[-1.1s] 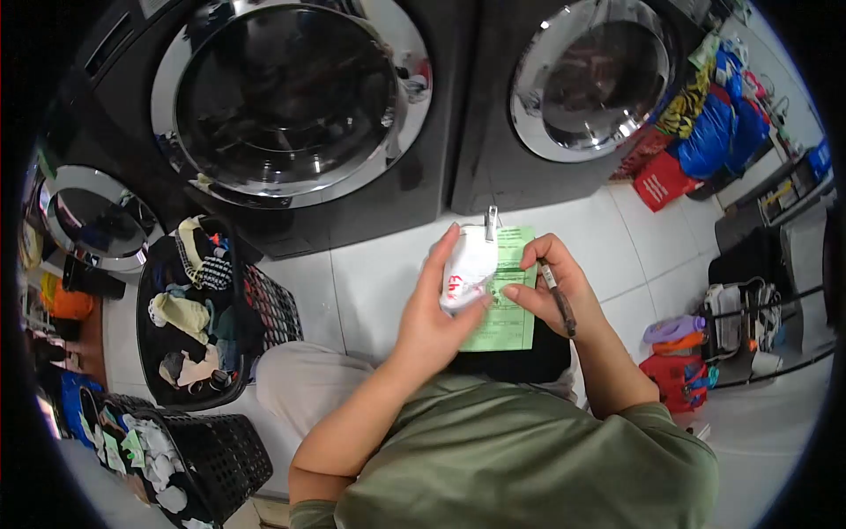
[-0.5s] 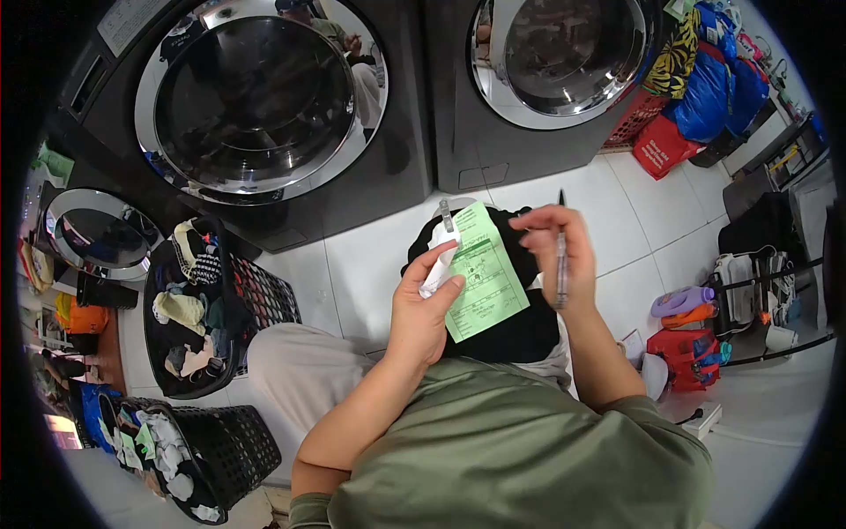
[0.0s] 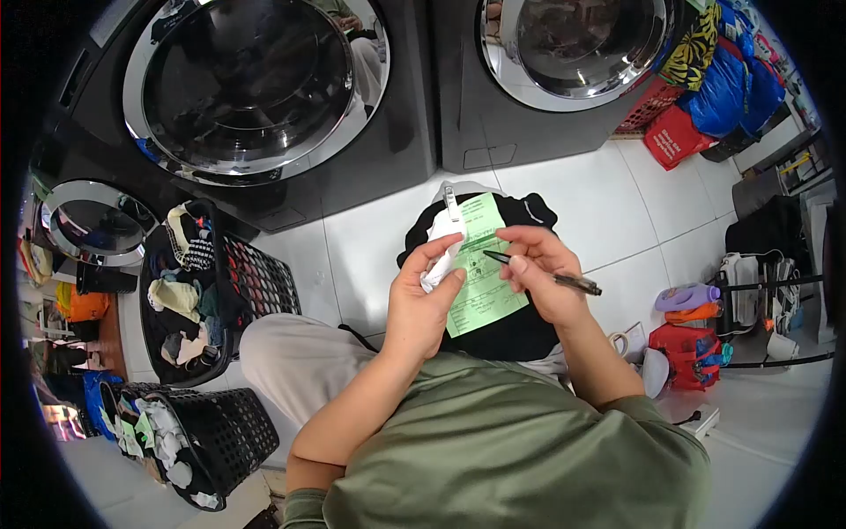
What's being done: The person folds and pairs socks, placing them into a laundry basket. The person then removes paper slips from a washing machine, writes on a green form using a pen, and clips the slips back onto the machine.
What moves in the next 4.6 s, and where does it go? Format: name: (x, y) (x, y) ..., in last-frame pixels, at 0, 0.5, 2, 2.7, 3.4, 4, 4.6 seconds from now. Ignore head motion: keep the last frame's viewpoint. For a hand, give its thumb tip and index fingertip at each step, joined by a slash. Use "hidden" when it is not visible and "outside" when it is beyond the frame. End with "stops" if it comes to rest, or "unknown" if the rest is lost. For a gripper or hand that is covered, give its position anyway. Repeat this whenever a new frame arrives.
black pen: (546, 274) (543, 283) (540, 279) (540, 291) (534, 291) (538, 287) (527, 290)
right hand: (521, 259)/(502, 232) (502, 275)/(511, 271) (498, 273)/(510, 269) (500, 283)/(511, 279) (496, 279)/(507, 275) (497, 274)/(507, 268) (483, 282)/(493, 275)

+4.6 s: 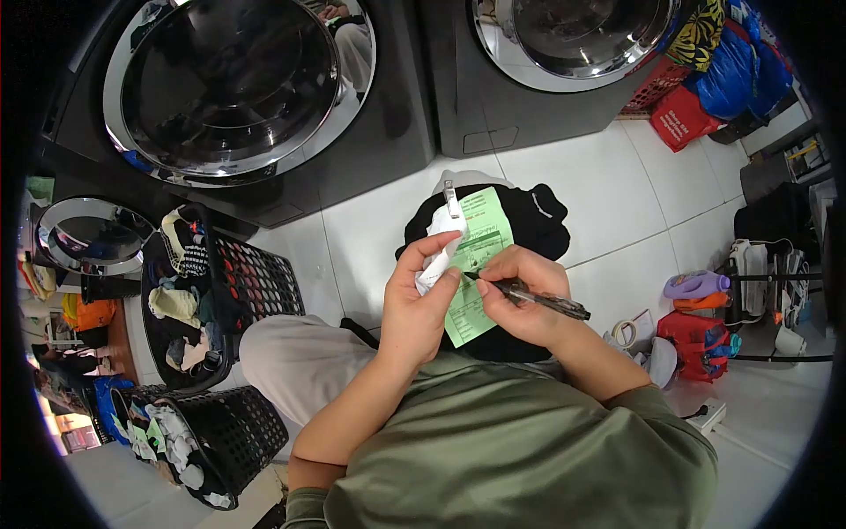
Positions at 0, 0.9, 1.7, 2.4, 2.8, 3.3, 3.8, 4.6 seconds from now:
clipped green form and white receipt: (469, 262) (470, 262) (471, 263) (472, 263) (474, 262) (473, 262) (470, 262) (431, 249)
black pen: (529, 295) (535, 292) (538, 298) (550, 296) (545, 297) (540, 296) (544, 290) (587, 216)
right hand: (482, 286)/(492, 279) (486, 281)/(496, 275) (502, 287)/(501, 273) (510, 287)/(516, 283) (508, 287)/(513, 282) (502, 285)/(508, 280) (505, 281)/(511, 278) (548, 192)/(533, 182)

